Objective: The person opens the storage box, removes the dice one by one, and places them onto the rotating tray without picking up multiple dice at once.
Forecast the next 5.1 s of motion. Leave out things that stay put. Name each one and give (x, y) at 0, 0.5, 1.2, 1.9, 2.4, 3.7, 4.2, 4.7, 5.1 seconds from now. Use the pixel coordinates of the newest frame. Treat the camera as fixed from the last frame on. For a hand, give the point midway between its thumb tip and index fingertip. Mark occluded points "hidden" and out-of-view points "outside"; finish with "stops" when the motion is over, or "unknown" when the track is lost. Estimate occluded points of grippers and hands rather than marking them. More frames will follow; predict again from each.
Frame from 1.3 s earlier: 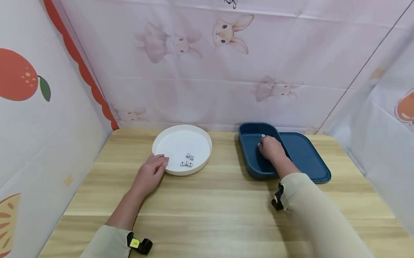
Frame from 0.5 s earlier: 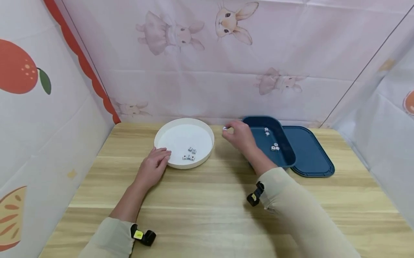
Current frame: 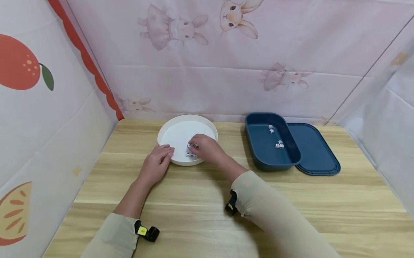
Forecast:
small white die: (278, 145) (278, 145) (278, 145) hidden hidden (244, 132) (211, 144) (202, 148) (201, 149)
right hand: (187, 146) (186, 148) (234, 128) (271, 143) (270, 145) (240, 135) (208, 144) (197, 150) (197, 150)

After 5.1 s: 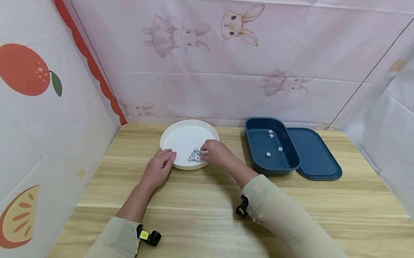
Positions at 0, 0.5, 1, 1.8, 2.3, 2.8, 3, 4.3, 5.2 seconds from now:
small white die: (268, 154) (268, 154) (270, 154) (271, 154) (268, 153) (260, 146) (249, 140) (194, 146) (189, 140)
right hand: (199, 154) (214, 145) (253, 143) (265, 157) (262, 154) (255, 148) (245, 141) (191, 146) (242, 135)

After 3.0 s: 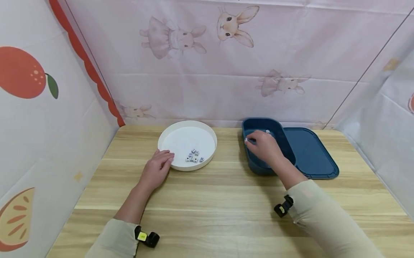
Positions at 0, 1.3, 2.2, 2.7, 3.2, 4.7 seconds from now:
small white die: (246, 140) (192, 147) (187, 141) stops
small white die: (277, 149) (277, 149) hidden hidden hidden (221, 133)
right hand: (243, 141) (188, 147) (239, 135) (265, 147) (268, 148) (218, 134)

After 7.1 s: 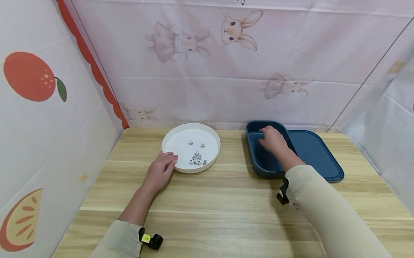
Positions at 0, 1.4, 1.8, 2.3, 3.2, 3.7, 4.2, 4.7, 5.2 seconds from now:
small white die: hidden hidden hidden (264, 148) (244, 129) (207, 143) (203, 150) (203, 155) (203, 155)
small white die: (268, 137) (268, 137) (268, 137) (268, 137) (268, 137) (268, 137) (268, 137) (271, 146) (272, 150)
right hand: (256, 135) (261, 141) (260, 146) (259, 148) (239, 130) (204, 143) (200, 149) (242, 132) (261, 153)

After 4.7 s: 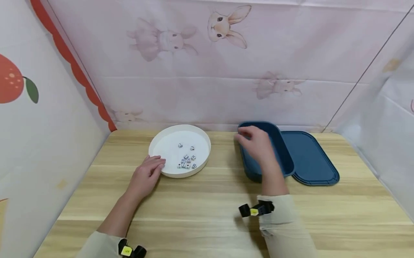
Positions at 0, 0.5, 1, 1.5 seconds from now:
right hand: (233, 134) (253, 155) (251, 147) unknown

